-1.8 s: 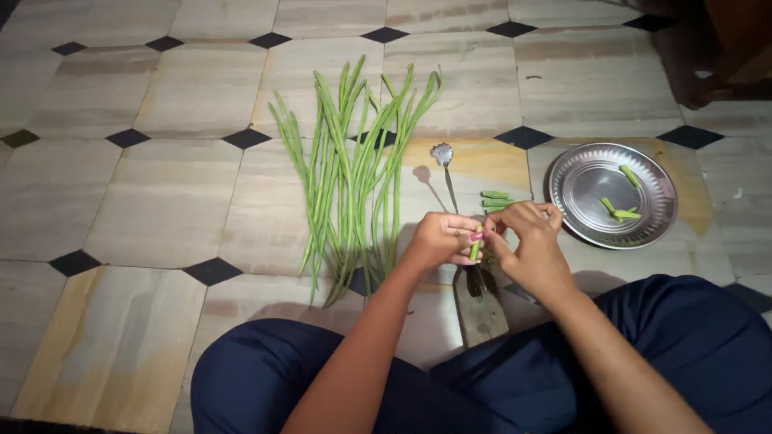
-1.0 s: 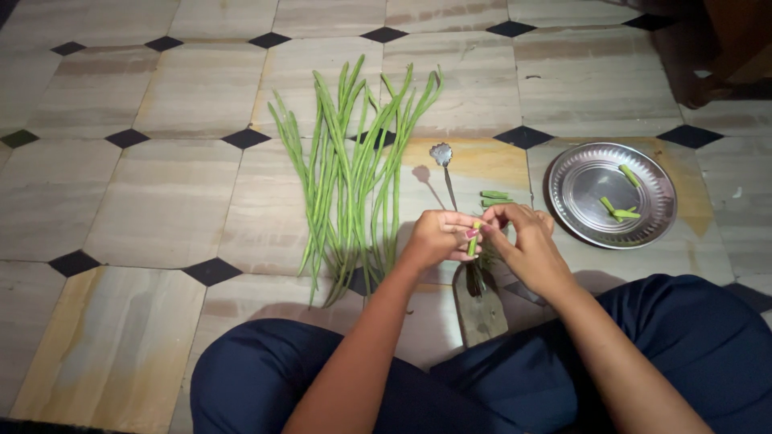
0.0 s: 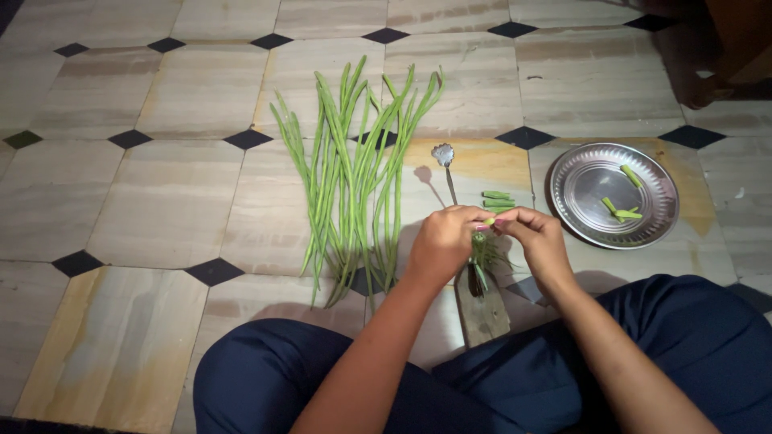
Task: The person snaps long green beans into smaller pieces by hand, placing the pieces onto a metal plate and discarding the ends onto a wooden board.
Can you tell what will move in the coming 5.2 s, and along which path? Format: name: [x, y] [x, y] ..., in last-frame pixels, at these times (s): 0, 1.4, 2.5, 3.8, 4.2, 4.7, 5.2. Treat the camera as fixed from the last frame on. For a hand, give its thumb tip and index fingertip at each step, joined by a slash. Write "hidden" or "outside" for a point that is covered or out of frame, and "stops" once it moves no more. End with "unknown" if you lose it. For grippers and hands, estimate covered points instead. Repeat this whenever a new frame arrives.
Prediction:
short peeled green bean piece: [487, 223] [490, 222] [486, 222] [487, 223] [486, 216] [484, 215] [462, 200]
left hand: [470, 221]/[492, 213] [478, 220]/[485, 215] [487, 228]/[493, 210] [478, 219]/[480, 211] [472, 212]/[477, 206] [467, 210]/[473, 202] [443, 200]/[447, 191]
right hand: [503, 223]/[495, 225] [503, 225]/[495, 223] [496, 226]/[498, 219] [499, 222]/[494, 223] [510, 213]/[501, 217] [505, 217]/[497, 220] [562, 200]/[546, 201]

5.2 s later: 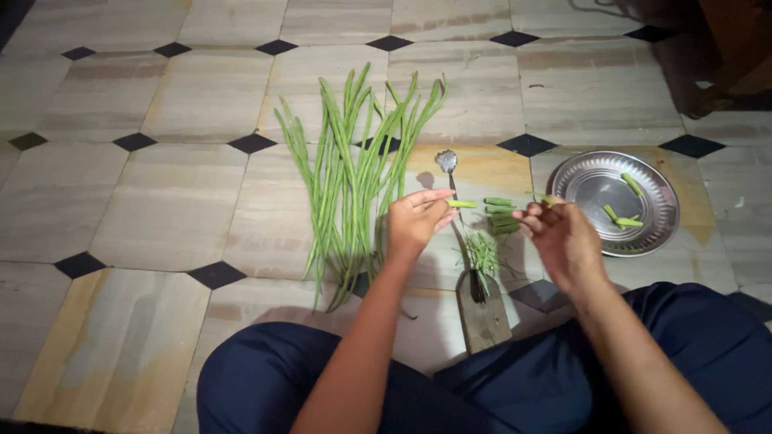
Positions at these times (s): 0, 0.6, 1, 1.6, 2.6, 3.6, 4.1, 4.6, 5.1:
short peeled green bean piece: [462, 204] [478, 209] [495, 223] [488, 237] [460, 215] [488, 236] [487, 239] [486, 246] [450, 211]
left hand: [443, 204]/[448, 195] [457, 210]/[465, 200] [481, 239]/[488, 214] [481, 231]/[483, 224] [451, 221]/[456, 201] [481, 232]/[484, 220] [482, 236]/[484, 224] [480, 240]/[484, 230] [442, 212]/[443, 197]
right hand: [561, 204]/[546, 205] [507, 220]/[505, 215] [507, 221]/[508, 214] [499, 227]/[504, 220] [491, 249]/[498, 241] [496, 230]/[499, 219] [494, 231]/[503, 225] [492, 237]/[499, 230] [500, 232]/[509, 228]

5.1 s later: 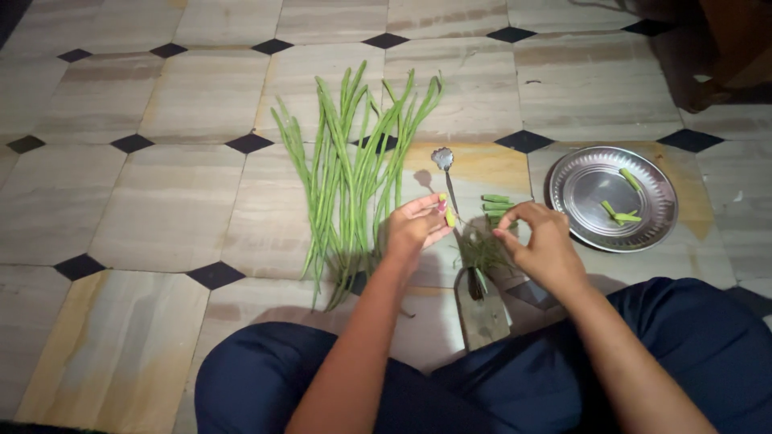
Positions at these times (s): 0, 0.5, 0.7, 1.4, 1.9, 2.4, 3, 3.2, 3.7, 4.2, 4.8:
short peeled green bean piece: [448, 211] [455, 219] [465, 224] [592, 202] [632, 183] stops
short green bean piece: hidden hidden hidden [497, 228] [498, 228] [494, 222] [489, 223] [491, 224] [491, 229] [486, 239] [487, 244]
left hand: [440, 212]/[442, 197] [453, 214]/[454, 205] [459, 220]/[461, 210] [447, 216]/[449, 210] [450, 218]/[457, 211] [464, 222]/[472, 212] [483, 232]/[486, 221] [488, 232]/[487, 221] [491, 228]/[489, 223] [485, 236]/[483, 232] [481, 241]/[481, 234]
right hand: [498, 231]/[507, 227] [510, 230]/[508, 227] [514, 235]/[505, 224] [585, 215]/[602, 205] [514, 240]/[503, 224] [500, 225]/[502, 222] [502, 236]/[499, 228] [506, 229]/[504, 222] [500, 220]/[506, 213] [498, 226]/[498, 216] [491, 229]/[495, 225]

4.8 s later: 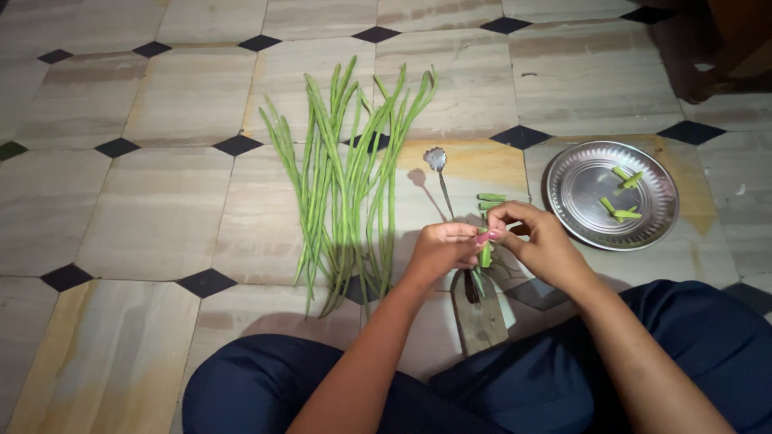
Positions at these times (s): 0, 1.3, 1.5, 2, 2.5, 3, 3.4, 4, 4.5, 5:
short green bean piece: [485, 250] [464, 216] [472, 223] [482, 232] [481, 235] [481, 235] [479, 238] [477, 248] [459, 226] [446, 209]
left hand: [479, 244]/[479, 237] [457, 210]/[462, 205] [467, 215]/[472, 214] [477, 223]/[478, 222] [477, 226]/[478, 225] [478, 227]/[477, 225] [475, 231]/[478, 229] [476, 236]/[479, 240] [449, 217]/[454, 216] [445, 205]/[444, 187]
right hand: [489, 234]/[493, 229] [500, 230]/[500, 220] [505, 225]/[500, 210] [492, 225]/[498, 213] [493, 227]/[497, 218] [490, 229]/[496, 216] [489, 231]/[491, 218] [489, 237]/[489, 226] [478, 240]/[478, 234] [494, 240]/[501, 231]

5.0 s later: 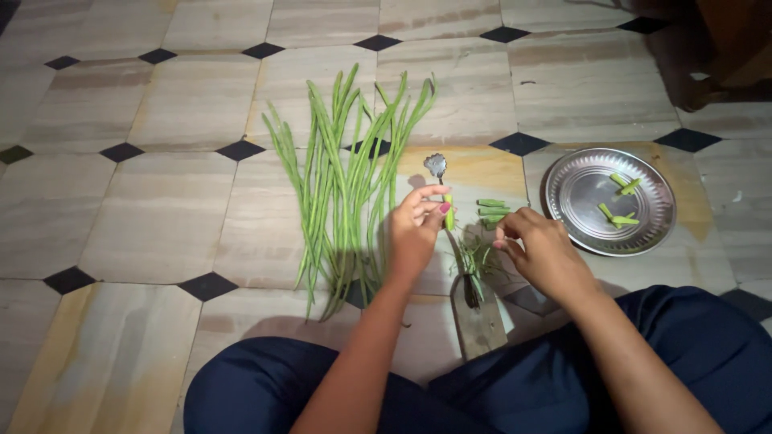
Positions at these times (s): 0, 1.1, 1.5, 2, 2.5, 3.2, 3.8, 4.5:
short green bean piece: [449, 212] [481, 237] [481, 242] [482, 252] [472, 245] [427, 207] [451, 221] [476, 237]
left hand: [447, 208]/[446, 191] [476, 227]/[479, 216] [478, 231]/[482, 222] [479, 239]/[482, 232] [466, 230]/[473, 229] [417, 203]/[420, 194] [448, 217]/[454, 202] [473, 230]/[480, 220]
right hand: [495, 243]/[503, 234] [493, 228]/[497, 217] [492, 229]/[496, 222] [490, 237]/[489, 226] [486, 245]/[478, 233] [507, 254]/[498, 243] [503, 233]/[499, 224] [488, 229]/[490, 217]

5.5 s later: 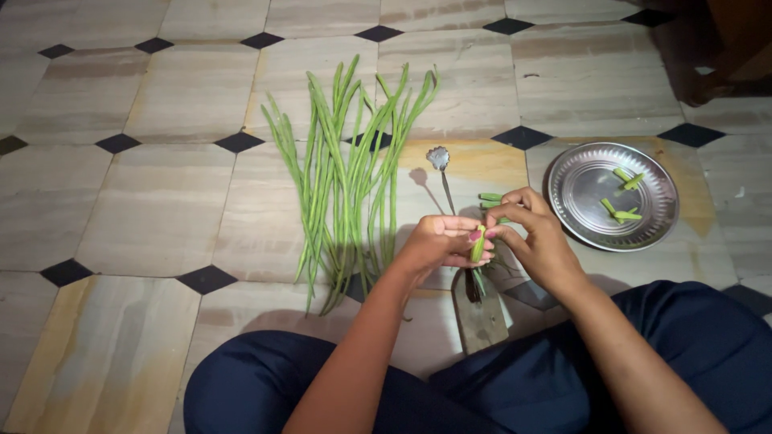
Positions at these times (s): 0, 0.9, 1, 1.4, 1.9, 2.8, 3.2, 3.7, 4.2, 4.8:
short green bean piece: [479, 245] [429, 203] [435, 204] [460, 217] [479, 237] [479, 239] [478, 240] [476, 246] [457, 217] [444, 209]
left hand: [478, 235]/[485, 230] [424, 198]/[427, 186] [429, 199]/[433, 185] [455, 211]/[462, 196] [477, 228]/[485, 222] [479, 229]/[484, 223] [476, 232]/[483, 221] [476, 238]/[481, 232] [449, 208]/[454, 200] [442, 203]/[448, 192]

